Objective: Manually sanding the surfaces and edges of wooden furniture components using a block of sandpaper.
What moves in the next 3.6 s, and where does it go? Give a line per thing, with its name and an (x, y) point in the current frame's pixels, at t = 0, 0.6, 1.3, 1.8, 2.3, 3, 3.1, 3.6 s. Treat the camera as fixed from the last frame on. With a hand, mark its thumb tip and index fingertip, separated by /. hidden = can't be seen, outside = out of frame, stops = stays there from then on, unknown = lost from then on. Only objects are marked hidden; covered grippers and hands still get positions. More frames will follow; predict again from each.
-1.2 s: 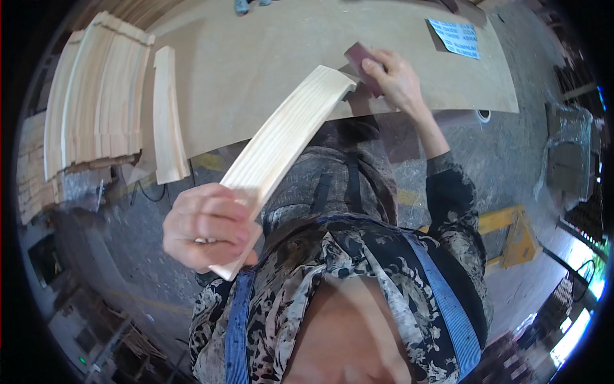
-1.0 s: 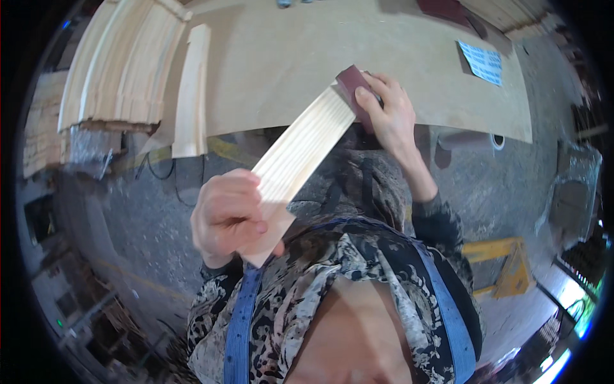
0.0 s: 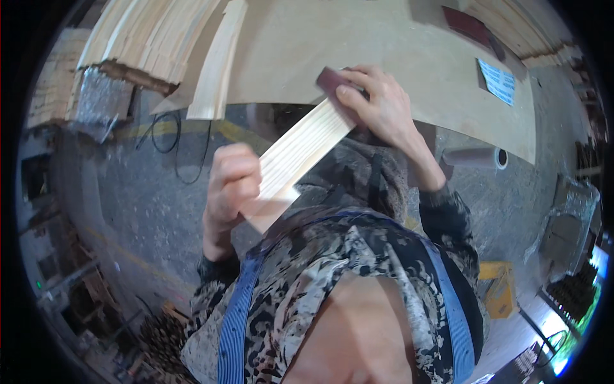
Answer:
pale curved wooden slat: (301, 151) (423, 42) (485, 101) (418, 103) (227, 41) (227, 47) (227, 47) (223, 67)
maroon sandpaper block: (337, 88) (460, 50) (476, 100) (478, 100) (478, 130) (455, 123) stops
left hand: (271, 195)/(255, 190) (421, 95)/(396, 28) (429, 126)/(437, 95) (381, 107)/(404, 87) (220, 60)/(218, 51) (239, 55)/(226, 43) (241, 54)/(228, 42) (187, 82)/(174, 76)
right hand: (343, 94)/(343, 77) (476, 46)/(452, 22) (476, 122)/(491, 110) (486, 116)/(495, 105) (483, 129)/(486, 120) (459, 123)/(462, 110) (459, 122)/(462, 109) (462, 116)/(464, 104)

